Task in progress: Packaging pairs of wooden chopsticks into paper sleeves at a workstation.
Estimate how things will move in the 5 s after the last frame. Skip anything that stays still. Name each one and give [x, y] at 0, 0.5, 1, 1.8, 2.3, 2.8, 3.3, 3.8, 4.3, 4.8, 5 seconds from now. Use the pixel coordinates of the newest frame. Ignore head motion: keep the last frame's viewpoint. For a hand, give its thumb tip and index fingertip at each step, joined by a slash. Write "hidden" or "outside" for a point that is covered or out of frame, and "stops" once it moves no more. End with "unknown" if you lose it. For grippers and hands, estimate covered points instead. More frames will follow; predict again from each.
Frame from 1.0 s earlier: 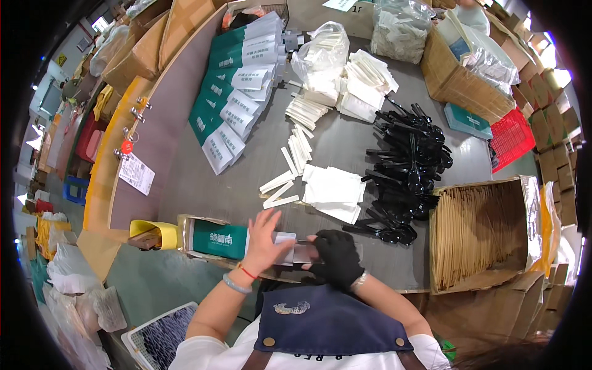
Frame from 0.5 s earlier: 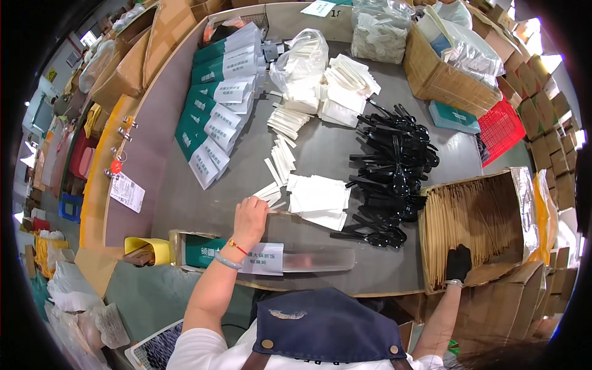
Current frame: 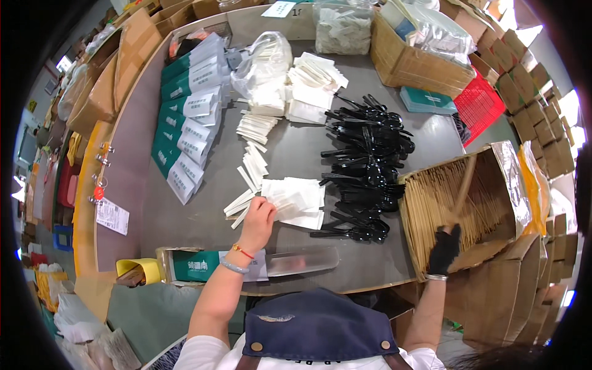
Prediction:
green and white paper sleeve: [218, 265] [218, 265] [218, 265] [228, 265] [237, 266] [174, 211] stops
metal guide scoop: [298, 262] [298, 262] [298, 262] [298, 262] [303, 262] [311, 257] [281, 262] [298, 262] stops
pair of wooden chopsticks: [463, 190] [361, 141] [345, 193] [297, 265] hidden hidden hidden hidden hidden hidden hidden
pair of wooden chopsticks: hidden hidden hidden hidden hidden hidden hidden hidden [403, 154] [374, 143] [362, 148]
white folded napkin: [289, 203] [302, 247] [303, 260] hidden hidden hidden hidden hidden hidden hidden hidden
white folded napkin: hidden hidden hidden hidden hidden hidden hidden [297, 196] [297, 201] [301, 261] [299, 261]
white wrapped toothpick: [282, 206] [298, 250] hidden hidden hidden hidden hidden hidden hidden hidden hidden
white wrapped toothpick: hidden hidden hidden hidden hidden [246, 213] [246, 213] [280, 205] [294, 199] [299, 261] hidden
black plastic spoon: hidden hidden [338, 233] [297, 255] hidden hidden hidden hidden hidden hidden hidden
left hand: [274, 212]/[272, 210] [289, 253]/[288, 251] [289, 271]/[292, 267] [282, 279]/[282, 250] [282, 275]/[294, 260] [264, 262]/[245, 238] [263, 249]/[245, 226] [273, 213]/[268, 208] [285, 213]/[279, 207] [290, 279]/[294, 265] [288, 284]/[294, 267]
right hand: [444, 227]/[442, 224] [365, 177]/[383, 174] [361, 233]/[366, 215] [314, 268]/[308, 258] [308, 275]/[309, 246] [327, 272]/[334, 245] [294, 273]/[293, 246] [443, 236]/[450, 234] [410, 199]/[417, 193] [370, 180]/[386, 175] [367, 181]/[383, 176]

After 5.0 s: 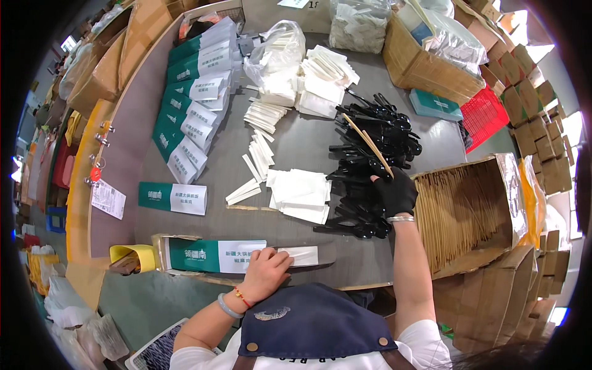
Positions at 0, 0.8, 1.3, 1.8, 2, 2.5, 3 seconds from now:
green and white paper sleeve: [218, 256] [218, 256] [218, 256] [218, 256] [218, 256] [221, 256] [236, 255]
metal guide scoop: [298, 258] [298, 258] [298, 258] [298, 258] [298, 258] [298, 258] [312, 252]
pair of wooden chopsticks: [369, 146] [354, 134] [353, 133] [303, 232] [334, 242] [296, 260] hidden
white folded napkin: [300, 256] [301, 256] [301, 256] [293, 260] [288, 263] [288, 263] hidden
black plastic spoon: hidden hidden [358, 161] [299, 255] [298, 251] [298, 251] hidden
left hand: [286, 278]/[293, 262] [286, 279]/[294, 260] [286, 280]/[294, 261] [279, 285]/[286, 265] [270, 280]/[274, 259] [270, 277]/[272, 248] [284, 268]/[296, 245]
right hand: [373, 179]/[388, 175] [363, 159]/[378, 156] [365, 161]/[376, 160] [329, 250]/[333, 246] [343, 248]/[338, 240] [327, 264]/[317, 250] [296, 267]/[300, 252]

